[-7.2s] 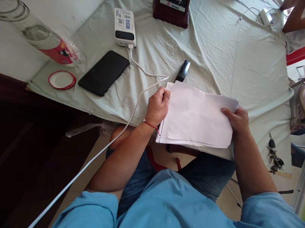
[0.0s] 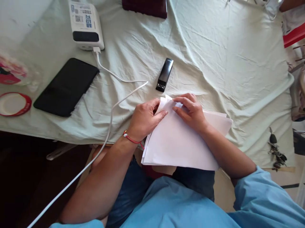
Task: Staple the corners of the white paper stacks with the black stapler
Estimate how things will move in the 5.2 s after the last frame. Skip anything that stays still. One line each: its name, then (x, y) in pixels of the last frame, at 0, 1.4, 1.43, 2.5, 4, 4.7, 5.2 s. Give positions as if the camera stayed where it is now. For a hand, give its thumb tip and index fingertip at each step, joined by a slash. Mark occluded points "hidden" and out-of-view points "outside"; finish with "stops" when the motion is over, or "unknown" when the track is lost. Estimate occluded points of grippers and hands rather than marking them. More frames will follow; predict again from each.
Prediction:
left hand: (166, 112)/(165, 109) (165, 107)/(161, 113) (166, 107)/(162, 113) (164, 104)/(156, 115) (167, 109)/(163, 118) (165, 107)/(164, 117) (165, 103)/(165, 113)
right hand: (174, 107)/(171, 102) (176, 102)/(177, 106) (176, 102)/(177, 106) (178, 101)/(174, 103) (175, 106)/(171, 107) (178, 108)/(176, 110) (168, 106)/(162, 104)

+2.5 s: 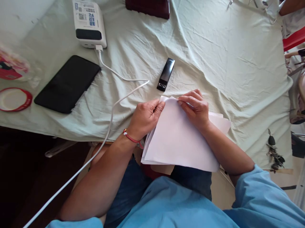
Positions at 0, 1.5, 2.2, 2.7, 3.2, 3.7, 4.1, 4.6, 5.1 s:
stack of white papers: (183, 137) (183, 139) (181, 138) (180, 139) (180, 127) (184, 119) (184, 121) (185, 123) (190, 128)
left hand: (165, 103)/(156, 114) (167, 109)/(163, 117) (166, 106)/(164, 116) (166, 102)/(165, 113) (158, 102)/(156, 97) (158, 102)/(161, 98) (158, 103)/(159, 94) (164, 111)/(162, 108) (166, 122)/(166, 118)
right hand: (179, 101)/(175, 103) (176, 106)/(171, 106) (179, 107)/(176, 110) (169, 105)/(162, 103) (170, 94)/(178, 102) (176, 85)/(176, 87) (173, 89)/(159, 80) (213, 98)/(214, 88) (230, 102)/(225, 99)

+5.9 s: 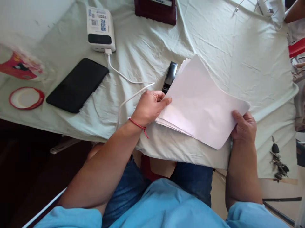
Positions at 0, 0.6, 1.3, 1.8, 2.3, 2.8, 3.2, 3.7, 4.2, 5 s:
stack of white papers: (203, 105) (202, 110) (203, 109) (203, 111) (200, 118) (197, 137) (198, 139) (197, 141) (199, 141) (201, 136)
left hand: (173, 100)/(165, 106) (176, 107)/(165, 110) (169, 111)/(160, 115) (170, 110)/(160, 116) (173, 95)/(163, 108) (165, 102)/(163, 107) (166, 112)/(166, 115) (164, 115)/(164, 119) (167, 113)/(170, 114) (162, 115)/(164, 109)
right hand: (232, 111)/(235, 109) (228, 109)/(229, 112) (231, 108)/(231, 110) (231, 108)/(231, 110) (228, 110)/(229, 114) (222, 118)/(224, 120) (224, 119)/(223, 120) (229, 117)/(228, 117) (225, 118)/(225, 117) (233, 114)/(234, 115)

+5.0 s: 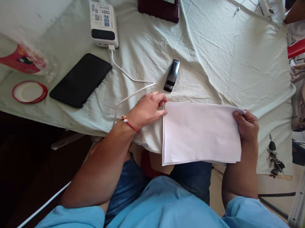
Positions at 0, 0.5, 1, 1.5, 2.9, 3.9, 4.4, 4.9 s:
stack of white papers: (202, 133) (200, 130) (200, 128) (199, 128) (200, 127) (199, 125) (203, 132) (199, 128)
left hand: (164, 112)/(166, 106) (166, 111)/(166, 108) (170, 108)/(162, 113) (170, 107)/(160, 111) (172, 105)/(174, 109) (170, 101)/(169, 96) (175, 98)/(176, 101) (175, 97)/(172, 106)

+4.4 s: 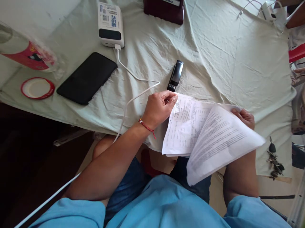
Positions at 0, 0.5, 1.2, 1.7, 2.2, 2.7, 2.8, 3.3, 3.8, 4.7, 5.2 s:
stack of white papers: (205, 132) (201, 128) (200, 126) (199, 126) (197, 125) (202, 126) (203, 126) (207, 120) (206, 119) (215, 104) (223, 113)
left hand: (178, 97)/(179, 100) (178, 97)/(175, 105) (184, 109)/(176, 106) (174, 102)/(171, 106) (170, 102)/(168, 104) (172, 106)/(171, 102) (172, 107)/(170, 107) (178, 103)/(170, 92) (189, 104)/(182, 111) (184, 93)/(172, 101) (179, 102)/(180, 102)

